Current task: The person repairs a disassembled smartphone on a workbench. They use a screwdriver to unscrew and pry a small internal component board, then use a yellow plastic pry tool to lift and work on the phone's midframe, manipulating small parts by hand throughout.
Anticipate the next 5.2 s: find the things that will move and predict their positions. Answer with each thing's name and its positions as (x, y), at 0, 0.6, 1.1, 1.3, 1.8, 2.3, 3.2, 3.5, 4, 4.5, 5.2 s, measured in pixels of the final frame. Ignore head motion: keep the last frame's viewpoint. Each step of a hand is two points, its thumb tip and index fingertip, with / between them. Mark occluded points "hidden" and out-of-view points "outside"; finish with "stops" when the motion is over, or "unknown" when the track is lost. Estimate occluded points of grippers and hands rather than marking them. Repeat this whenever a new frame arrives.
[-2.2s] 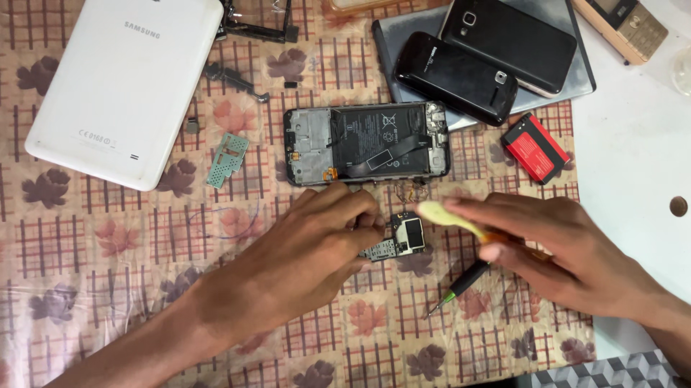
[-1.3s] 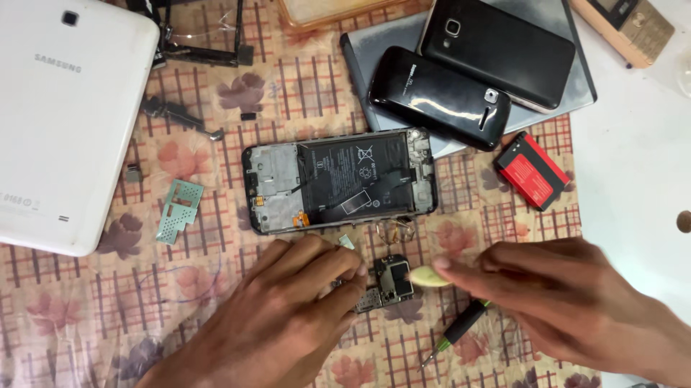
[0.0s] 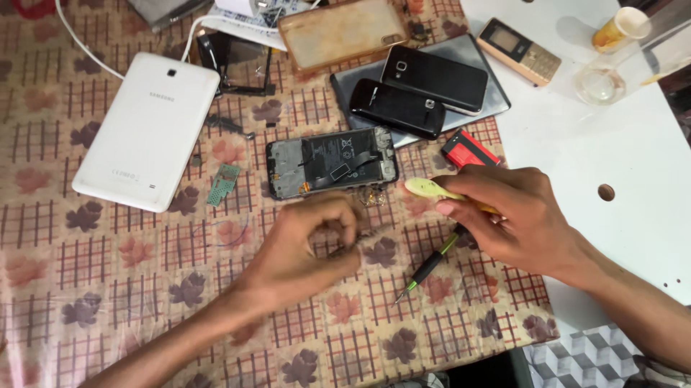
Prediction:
yellow toothbrush: (437, 192) (405, 208) (399, 246) (411, 227) (407, 236) (390, 245) (380, 261) (387, 241) (374, 250) (376, 242) (389, 234)
phone motherboard with metal shields: hidden (353, 207) (366, 230) (359, 227) (352, 228) (366, 236) (375, 238) (365, 244) (370, 234) stops
left hand: (346, 252)/(345, 249) (346, 166)/(397, 173) (342, 168)/(395, 220) (335, 157)/(387, 205) (324, 161)/(377, 205) (345, 173)/(394, 224) (353, 178)/(418, 228) (348, 174)/(417, 221) (347, 174)/(419, 221) (346, 177)/(418, 211) (346, 171)/(421, 205)
right hand: (446, 207)/(446, 187) (432, 216)/(408, 197) (438, 246)/(432, 240) (453, 225)/(445, 224) (440, 243)/(438, 234) (422, 247)/(422, 245) (425, 266)/(403, 247) (438, 278)/(415, 231) (416, 265)/(394, 232) (435, 274)/(400, 231) (448, 257)/(407, 224)

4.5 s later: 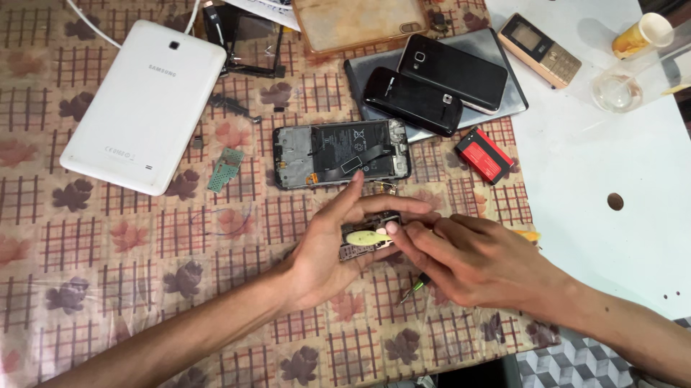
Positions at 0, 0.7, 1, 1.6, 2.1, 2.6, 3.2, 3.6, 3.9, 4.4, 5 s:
yellow toothbrush: (377, 238) (390, 231) (370, 240) (387, 235) (397, 227) (369, 243) (365, 252) (385, 232) (400, 226) (413, 247) (404, 223)
phone motherboard with metal shields: (369, 234) (370, 234) (369, 228) (367, 232) (364, 230) (368, 228) (365, 229) (354, 220) (352, 220) (359, 232) (368, 238)
left hand: (352, 170)/(424, 209) (353, 164)/(428, 203) (352, 165)/(426, 207) (349, 166)/(423, 209) (341, 161)/(417, 204) (347, 162)/(428, 205) (340, 164)/(422, 202) (325, 157)/(404, 190) (332, 160)/(401, 187) (354, 182)/(409, 209) (354, 177)/(412, 210)
right hand: (434, 273)/(402, 228) (449, 257)/(411, 221) (412, 263)/(394, 231) (442, 259)/(411, 226) (453, 265)/(422, 219) (409, 268)/(390, 233) (412, 261)/(388, 243) (434, 258)/(409, 226) (440, 277)/(425, 219) (473, 270)/(434, 238) (439, 239)/(422, 221)

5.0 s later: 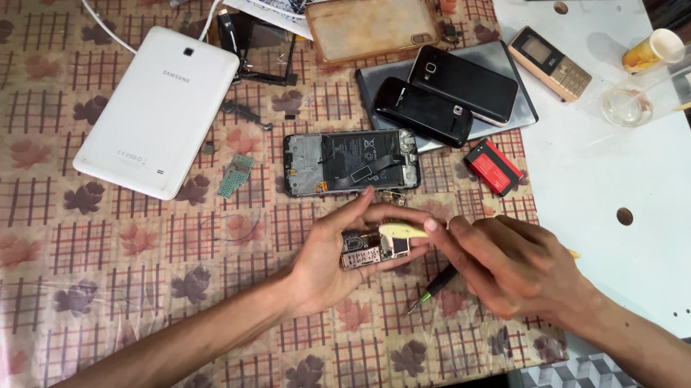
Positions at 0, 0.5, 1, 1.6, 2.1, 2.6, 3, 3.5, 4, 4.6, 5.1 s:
yellow toothbrush: (410, 232) (403, 244) (397, 275) (381, 278) (391, 257) (395, 252) (401, 241) (411, 234) (405, 249) stops
phone motherboard with metal shields: (375, 247) (369, 254) (373, 257) (380, 258) (376, 258) (366, 237) (360, 231) stops
left hand: (362, 185)/(419, 219) (363, 187)/(424, 216) (369, 188)/(424, 222) (386, 205)/(427, 240) (376, 192)/(428, 225) (363, 182)/(399, 199) (358, 178)/(391, 193) (361, 177)/(390, 190) (360, 178)/(391, 190) (354, 175)/(385, 191) (353, 174)/(384, 188)
right hand: (445, 249)/(428, 230) (451, 265)/(426, 231) (437, 288)/(420, 255) (416, 288)/(403, 266) (435, 270)/(414, 244) (434, 263)/(415, 241) (446, 256)/(420, 233) (471, 249)/(430, 223) (449, 254)/(419, 239) (446, 261)/(415, 241) (444, 262)/(419, 235)

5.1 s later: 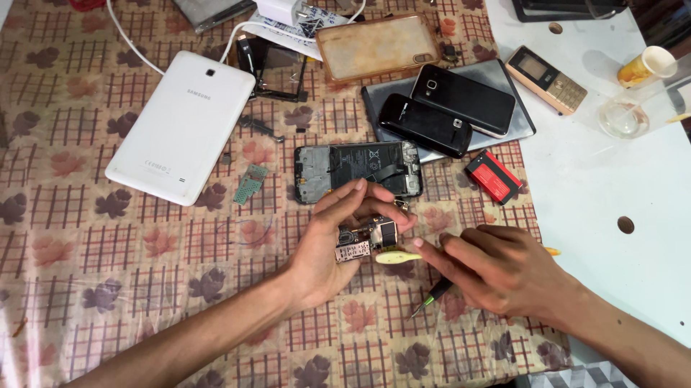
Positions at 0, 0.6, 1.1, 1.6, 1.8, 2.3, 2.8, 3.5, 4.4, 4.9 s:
yellow toothbrush: (406, 257) (429, 308) (459, 304) (469, 262) (459, 257) (438, 229) (428, 248) (434, 251) (418, 269) (414, 270)
phone motherboard with metal shields: (367, 238) (382, 260) (401, 255) (401, 247) (392, 240) (387, 239) (387, 252) (391, 256) (397, 259) (398, 258)
left hand: (360, 184)/(389, 197) (372, 193)/(410, 226) (387, 210)/(423, 237) (392, 215)/(441, 225) (376, 198)/(432, 226) (366, 192)/(426, 225) (368, 196)/(432, 236) (369, 199)/(417, 247) (378, 208)/(415, 259) (375, 209)/(417, 261)
right hand: (449, 271)/(424, 243) (421, 284)/(424, 267) (428, 304)/(444, 254) (425, 251)/(448, 223) (448, 259)/(451, 228) (451, 240)/(466, 237) (445, 253)/(461, 249) (450, 256)/(469, 254) (427, 276)/(449, 267) (428, 276)/(449, 270)

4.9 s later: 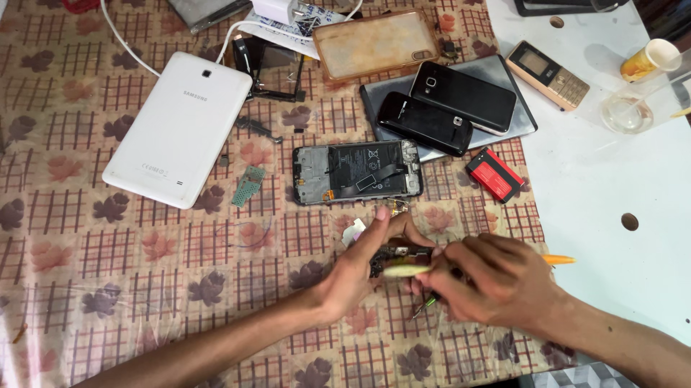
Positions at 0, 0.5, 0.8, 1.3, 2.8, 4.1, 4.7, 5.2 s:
yellow toothbrush: (416, 269) (414, 273) (410, 274) (403, 283) (442, 302) (455, 315) (480, 336) (502, 287)
phone motherboard with metal shields: (399, 258) (401, 259) (399, 260) (405, 263) (401, 255) (402, 272) (430, 261) (409, 231)
left hand: (376, 208)/(419, 260) (375, 208)/(421, 261) (372, 210)/(415, 263) (374, 209)/(422, 262) (383, 222)/(425, 206) (397, 232)/(424, 218) (422, 272)/(434, 247) (408, 255)/(413, 232)
right hand: (430, 275)/(451, 269) (428, 275)/(452, 270) (424, 277)/(454, 276) (409, 275)/(448, 274) (420, 263)/(427, 241) (422, 294)/(423, 240) (455, 276)/(459, 266) (448, 243)/(440, 220)

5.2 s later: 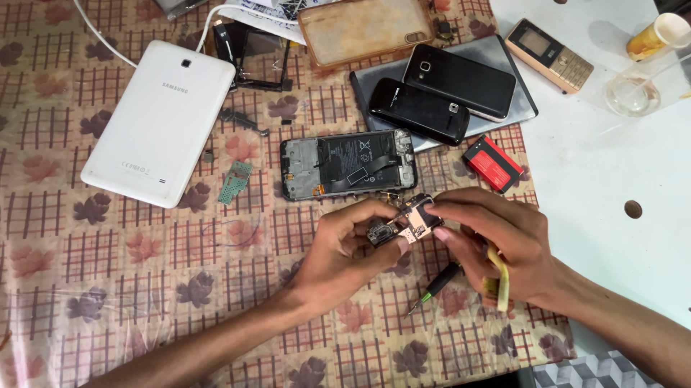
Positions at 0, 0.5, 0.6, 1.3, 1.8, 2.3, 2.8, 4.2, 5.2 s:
yellow toothbrush: (501, 278) (466, 264) (465, 245) (406, 251) (429, 214) (445, 208) (443, 207) (434, 209) (407, 235)
phone motherboard with metal shields: (406, 223) (386, 239) (380, 233) (384, 239) (383, 244) (384, 253) (386, 263) stops
small metal shield frame: (392, 198) (392, 198) (392, 198) (392, 198) (392, 198) (392, 198) (383, 197) (367, 213) (397, 220)
left hand: (405, 247)/(410, 224) (389, 221)/(419, 206) (375, 211)/(412, 195) (389, 216)/(418, 227) (398, 218)/(418, 202) (419, 267)/(410, 263) (404, 252)/(375, 213) (358, 215)/(365, 201) (384, 208)/(408, 228)
right hand: (446, 234)/(437, 211) (425, 266)/(427, 222) (455, 261)/(450, 211) (426, 253)/(431, 248) (447, 220)/(457, 223) (451, 217)/(478, 216) (450, 217)/(476, 215) (451, 219)/(446, 208) (449, 229)/(441, 232)

